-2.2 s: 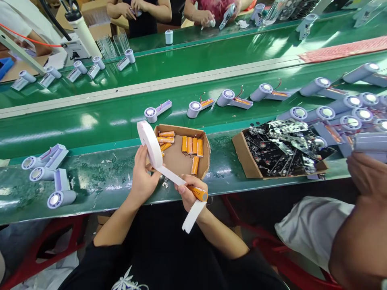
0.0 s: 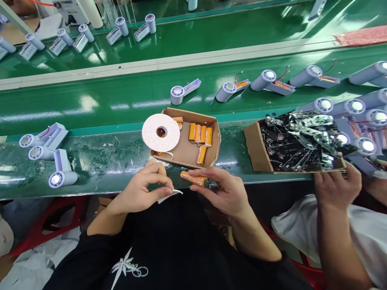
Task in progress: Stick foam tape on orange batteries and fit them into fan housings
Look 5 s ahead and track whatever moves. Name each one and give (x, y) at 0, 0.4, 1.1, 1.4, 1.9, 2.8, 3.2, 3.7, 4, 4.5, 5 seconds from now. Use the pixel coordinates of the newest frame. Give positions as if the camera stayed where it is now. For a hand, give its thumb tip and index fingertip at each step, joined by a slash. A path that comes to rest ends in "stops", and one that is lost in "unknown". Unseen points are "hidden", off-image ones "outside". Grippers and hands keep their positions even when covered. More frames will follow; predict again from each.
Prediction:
orange battery: (194, 179) (184, 183) (178, 184) (168, 188) (170, 195) (167, 199) (175, 193) (248, 147) (282, 130) (229, 78) (204, 90)
lavender fan housing: (184, 91) (184, 91) (184, 91) (184, 91) (184, 91) (184, 91) (184, 91) (225, 74) (222, 80) (194, 88) (197, 89)
left hand: (175, 188)/(173, 191) (182, 190)/(180, 191) (182, 189)/(181, 186) (182, 199)/(169, 164) (181, 211)/(175, 169) (168, 225)/(177, 178) (141, 163)/(151, 169) (221, 95)/(217, 84) (205, 97)/(210, 93) (195, 88)/(195, 91) (201, 88)/(202, 91)
right hand: (192, 186)/(195, 172) (188, 184)/(181, 177) (191, 187)/(178, 179) (184, 200)/(174, 198) (182, 211)/(180, 217) (181, 217)/(179, 221) (186, 207)/(184, 207) (231, 169)/(246, 157) (250, 161)/(270, 144) (229, 87)/(231, 78) (205, 96)/(201, 94)

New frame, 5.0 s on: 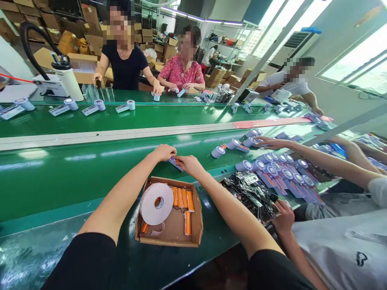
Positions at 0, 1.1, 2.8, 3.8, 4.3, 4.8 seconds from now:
white foam tape roll: (157, 203) (157, 203) (157, 203) (151, 211) (135, 226) (125, 246)
orange battery: (178, 161) (216, 167) stops
lavender fan housing: (172, 160) (187, 157) (208, 163) stops
left hand: (174, 155)/(174, 157) (184, 157)/(179, 154) (162, 163)/(156, 163) (151, 240)/(151, 221) outside/(129, 236) outside/(129, 254)
right hand: (178, 162)/(175, 159) (216, 230)/(210, 226) (295, 191)/(299, 190) (175, 233)/(176, 236) (178, 244)/(177, 239) (147, 193)/(155, 182)

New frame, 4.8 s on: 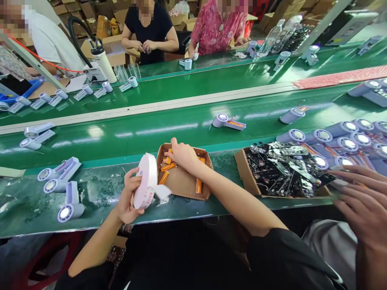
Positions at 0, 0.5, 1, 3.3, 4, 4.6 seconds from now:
white foam tape roll: (146, 181) (146, 186) hidden (136, 196) stops
orange battery: hidden hidden (170, 156) (217, 177) (136, 138) (137, 146)
lavender fan housing: (71, 205) (71, 205) (71, 205) (81, 195) (129, 143) (133, 143)
left hand: (145, 211)/(146, 182) (142, 201)/(140, 192) unknown
right hand: (166, 154)/(173, 146) (155, 218)/(173, 233) (167, 158)/(176, 162) (200, 176)/(220, 162) (134, 142)/(134, 136) (135, 149)/(136, 145)

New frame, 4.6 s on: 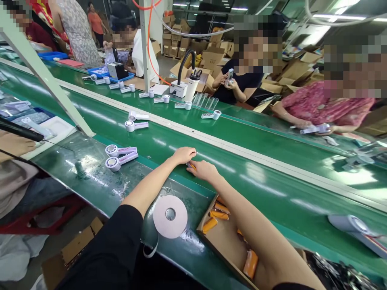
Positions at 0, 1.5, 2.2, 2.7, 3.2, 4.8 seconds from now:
white foam tape roll: (170, 216) (184, 200) (194, 213) (166, 213) (166, 213) (158, 205)
orange battery: (191, 165) (222, 175) stops
orange battery: hidden (237, 219) (248, 233) (302, 255) (297, 241) (228, 172)
lavender fan housing: (188, 160) (217, 168) stops
lavender fan housing: (135, 126) (135, 126) (135, 126) (135, 126) (189, 153) (223, 166)
left hand: (196, 152)/(196, 154) (183, 226)/(205, 227) (189, 227)/(203, 224) (167, 170)/(167, 164) (178, 153)/(178, 153) (146, 207)/(159, 209)
right hand: (188, 167)/(189, 163) (224, 222)/(219, 212) (239, 230)/(228, 220) (303, 262)/(320, 250) (291, 246)/(304, 232) (228, 270)/(213, 265)

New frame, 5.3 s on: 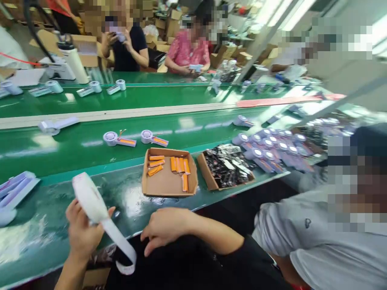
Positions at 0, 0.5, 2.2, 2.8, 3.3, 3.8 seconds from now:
white foam tape roll: (90, 198) (116, 191) (108, 200) (108, 200) (112, 200) (110, 196)
orange battery: (155, 170) (155, 165) (122, 141) (106, 145) (119, 145) (119, 145)
lavender fan housing: (57, 126) (57, 126) (93, 145) (98, 143) (110, 143) (110, 143)
left hand: (106, 211)/(99, 206) (113, 210)/(119, 199) (102, 151)/(104, 153) (106, 138)/(107, 140) (108, 212)/(114, 195) (113, 209)/(114, 199)
right hand: (143, 241)/(145, 241) (155, 171)/(153, 170) (122, 146)/(126, 136) (107, 152)/(109, 147) (164, 186)/(162, 189) unknown

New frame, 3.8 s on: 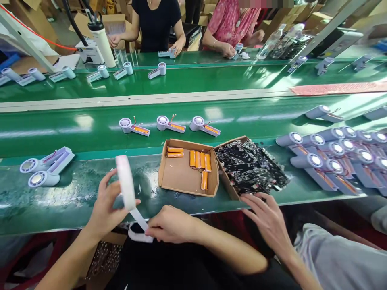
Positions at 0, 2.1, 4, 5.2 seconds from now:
orange battery: (175, 155) (142, 138) (137, 132) (149, 133)
lavender fan housing: (50, 172) (89, 153) (128, 129) (140, 131)
left hand: (129, 195)/(130, 185) (95, 157)/(104, 153) (123, 129)/(122, 121) (138, 116)/(142, 120)

